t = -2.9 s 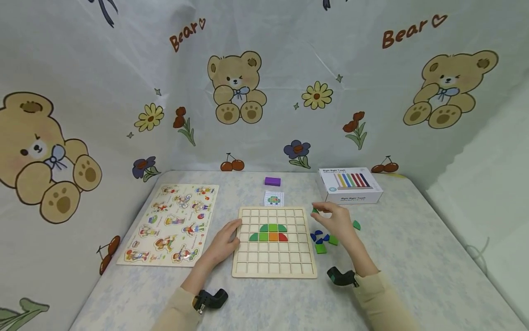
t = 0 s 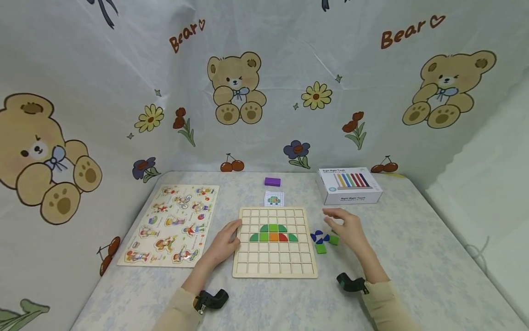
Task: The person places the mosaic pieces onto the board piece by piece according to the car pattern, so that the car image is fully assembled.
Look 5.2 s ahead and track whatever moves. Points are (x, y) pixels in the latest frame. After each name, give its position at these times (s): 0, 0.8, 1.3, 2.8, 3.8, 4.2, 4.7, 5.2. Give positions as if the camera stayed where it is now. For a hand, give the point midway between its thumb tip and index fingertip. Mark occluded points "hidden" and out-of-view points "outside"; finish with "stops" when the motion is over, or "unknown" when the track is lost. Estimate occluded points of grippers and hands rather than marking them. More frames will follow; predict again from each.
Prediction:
dark green quarter-circle tile: (336, 230) (336, 230) (336, 230) (334, 229) (333, 228) (332, 223) (300, 218) (265, 230)
right hand: (328, 215) (352, 222) (348, 224) (339, 228) (336, 227) (336, 224) (305, 220) (269, 232)

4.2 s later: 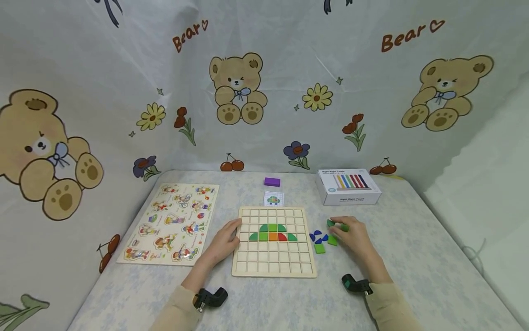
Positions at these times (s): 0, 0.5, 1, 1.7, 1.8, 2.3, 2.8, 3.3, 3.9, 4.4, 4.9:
dark green quarter-circle tile: (331, 223) (300, 218) (264, 229) (253, 247) stops
right hand: (335, 224) (305, 220) (268, 231) (255, 248) (255, 249) (254, 250) (254, 249) (254, 248) (255, 244) (319, 217) (352, 221)

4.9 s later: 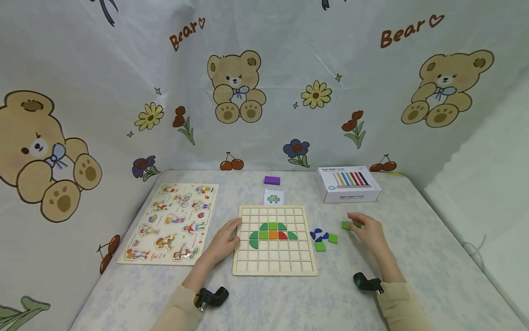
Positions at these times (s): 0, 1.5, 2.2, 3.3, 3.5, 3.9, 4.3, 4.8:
light green square tile: (346, 225) (329, 208) (277, 223) (264, 243) stops
right hand: (352, 219) (335, 208) (281, 225) (266, 243) stops

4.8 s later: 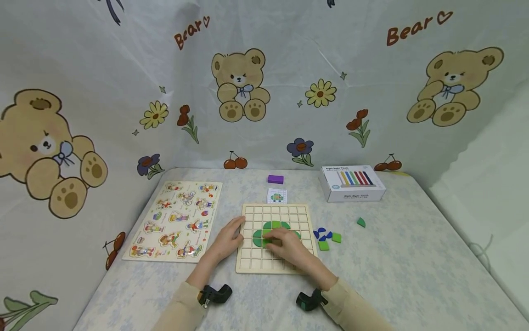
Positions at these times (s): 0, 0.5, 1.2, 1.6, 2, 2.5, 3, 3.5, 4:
light green square tile: (336, 237) (336, 237) (336, 237) (336, 236) (338, 230) (324, 219) (297, 219) (283, 226) (279, 233)
right hand: (267, 243) (312, 227) (346, 234) (342, 237) (344, 230) (329, 220) (301, 221) (287, 227) (283, 234)

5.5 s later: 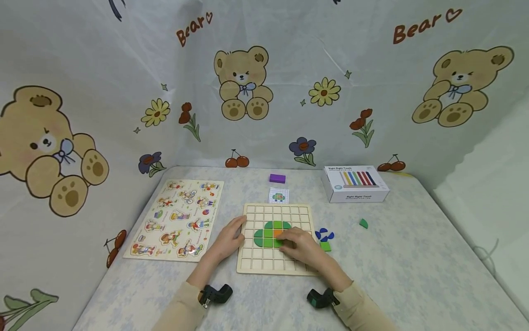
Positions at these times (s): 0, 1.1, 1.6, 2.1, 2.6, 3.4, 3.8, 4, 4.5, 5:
light green square tile: (326, 246) (326, 246) (326, 246) (325, 247) (323, 230) (294, 239) (291, 243) stops
right hand: (281, 245) (336, 241) (332, 247) (330, 248) (328, 231) (299, 240) (295, 245) stops

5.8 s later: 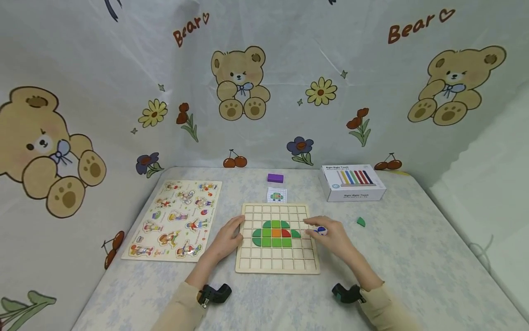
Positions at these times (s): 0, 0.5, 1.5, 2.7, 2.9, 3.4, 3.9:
dark green quarter-circle tile: (361, 222) (361, 222) (360, 223) (344, 215) (334, 216) (311, 229) (299, 236)
right hand: (310, 227) (365, 213) (366, 220) (347, 215) (336, 217) (312, 230) (301, 237)

